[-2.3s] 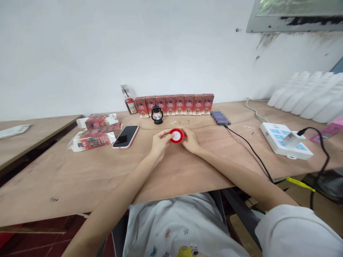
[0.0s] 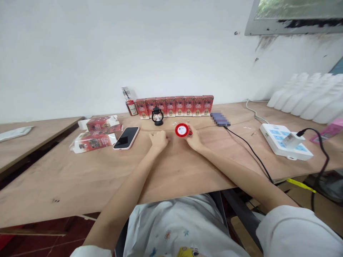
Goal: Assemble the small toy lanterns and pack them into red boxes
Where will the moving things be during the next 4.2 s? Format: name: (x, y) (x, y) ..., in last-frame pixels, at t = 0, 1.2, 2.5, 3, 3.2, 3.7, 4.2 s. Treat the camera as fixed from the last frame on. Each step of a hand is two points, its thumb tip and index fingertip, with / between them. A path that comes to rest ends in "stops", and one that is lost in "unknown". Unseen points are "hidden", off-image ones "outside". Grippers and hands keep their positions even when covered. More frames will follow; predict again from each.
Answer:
left hand: (169, 140)/(168, 140) (168, 123)/(168, 123) (180, 129)/(181, 129) stops

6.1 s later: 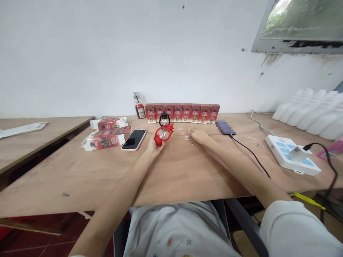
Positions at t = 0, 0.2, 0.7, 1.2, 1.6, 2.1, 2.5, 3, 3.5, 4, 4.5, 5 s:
red toy lantern: hidden (164, 134) (172, 138) (174, 138) (174, 138) (177, 137) (179, 139) (180, 139) (180, 137) (180, 135) (194, 131) (206, 128)
red cardboard lantern box: (104, 142) (104, 142) (104, 142) (104, 142) (104, 142) (104, 142) (104, 142) (104, 142) (104, 142) (104, 142) (104, 142) (109, 133)
right hand: (193, 134)/(190, 133) (193, 133)/(191, 132) (190, 128)/(191, 129) (190, 129)/(191, 130) (191, 129)/(191, 130) (191, 129)/(192, 131) (194, 130)/(192, 132) (192, 132)/(191, 133) (198, 127)/(196, 130) (180, 137)/(189, 127) unknown

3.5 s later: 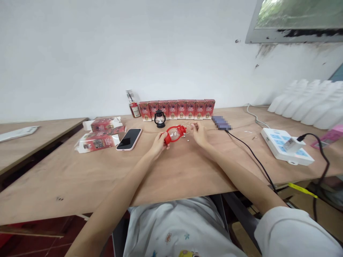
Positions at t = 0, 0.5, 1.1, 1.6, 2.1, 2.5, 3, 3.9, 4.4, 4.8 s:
red toy lantern: (174, 134) (174, 133) (189, 128) (201, 124) stops
red cardboard lantern box: (98, 143) (98, 143) (98, 143) (100, 134) (151, 134) (164, 136) stops
left hand: (168, 132)/(167, 134) (165, 135)/(170, 134) (130, 134)/(121, 117) (109, 136)/(96, 136) (146, 123)/(154, 126) (163, 133)/(158, 127) (170, 142)/(156, 127) (164, 138)/(161, 135) (169, 144)/(168, 133) (166, 141)/(166, 133)
right hand: (193, 124)/(191, 126) (175, 135)/(183, 124) unknown

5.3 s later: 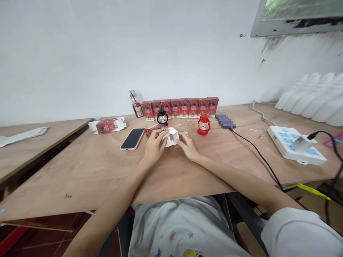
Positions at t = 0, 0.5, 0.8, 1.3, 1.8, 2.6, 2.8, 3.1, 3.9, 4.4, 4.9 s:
red toy lantern: (204, 124) (204, 124) (204, 124) (204, 124) (204, 124) (204, 124) (202, 124) (199, 104) (172, 121) (171, 133) hidden
red cardboard lantern box: (165, 134) (160, 143) (159, 144) (159, 145) (161, 144) (167, 143) (171, 143) stops
left hand: (166, 138)/(169, 131) (174, 147)/(172, 135) (172, 146)/(171, 137) (172, 148)/(172, 141) (174, 151)/(175, 141) (172, 143)/(161, 125) (176, 147)/(166, 128) (177, 147)/(166, 130) (178, 147)/(165, 128) (178, 148)/(162, 124) (177, 149)/(174, 130)
right hand: (175, 140)/(173, 135) (178, 135)/(174, 136) (181, 134)/(172, 134) (174, 143)/(176, 139) (173, 147)/(171, 133) (194, 124)/(199, 112) (200, 125)/(205, 113) (201, 104)/(209, 88) (173, 128)/(171, 111) (171, 136)/(169, 132) (175, 127)/(175, 115)

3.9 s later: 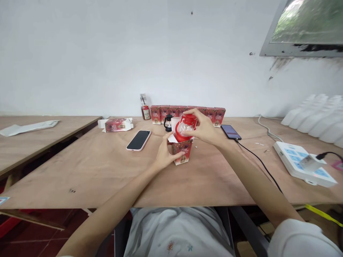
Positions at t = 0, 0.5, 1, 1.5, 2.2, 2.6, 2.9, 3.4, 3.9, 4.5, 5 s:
red toy lantern: (186, 126) (182, 138) hidden hidden hidden hidden hidden hidden hidden hidden hidden
black toy lantern: (168, 123) (168, 123) (168, 123) (168, 123) (168, 123) (168, 123) (168, 123) (168, 123) (169, 123) (206, 129) (202, 133)
red cardboard lantern box: (181, 150) (181, 150) (182, 150) (181, 151) (183, 145) (215, 124) (216, 121) stops
left hand: (184, 153)/(174, 132) (184, 153)/(171, 128) (183, 154)/(182, 135) (182, 154)/(176, 134) (183, 162)/(180, 147) (183, 160)/(179, 148) (182, 159)/(179, 147) (156, 137)/(157, 132) (173, 130)/(166, 125) (189, 141)/(188, 138) (189, 142)/(188, 143)
right hand: (182, 134)/(182, 117) (179, 141)/(177, 137) (184, 133)/(184, 121) (184, 134)/(179, 134) (183, 153)/(187, 132) (212, 127)/(220, 118) (213, 126)/(220, 117) (193, 141)/(190, 136) (193, 141)/(189, 132) (200, 133)/(208, 127) (195, 135)/(204, 129)

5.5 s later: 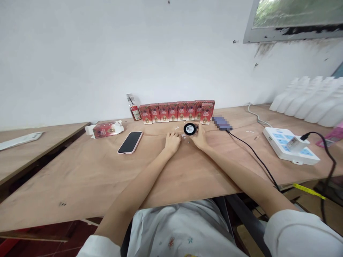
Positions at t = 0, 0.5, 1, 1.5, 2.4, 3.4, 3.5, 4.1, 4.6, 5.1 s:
black toy lantern: (190, 129) (188, 131) (185, 135) (192, 127) (190, 128) (191, 128) (193, 127) (191, 129) (188, 133) (187, 133)
left hand: (180, 138)/(181, 140) (182, 132)/(182, 133) (184, 134)/(182, 134) (185, 138)/(186, 139) (183, 130)/(183, 130) (187, 135)/(186, 137) (190, 139)/(189, 140) (183, 132)/(184, 133) stops
right hand: (187, 133)/(192, 125) (185, 135)/(189, 127) (183, 138)/(186, 129) (191, 133)/(195, 125) (188, 133)/(193, 126) (189, 133)/(194, 126) (191, 132)/(195, 125) (190, 134)/(193, 126) (188, 136)/(189, 129) (187, 137)/(189, 129)

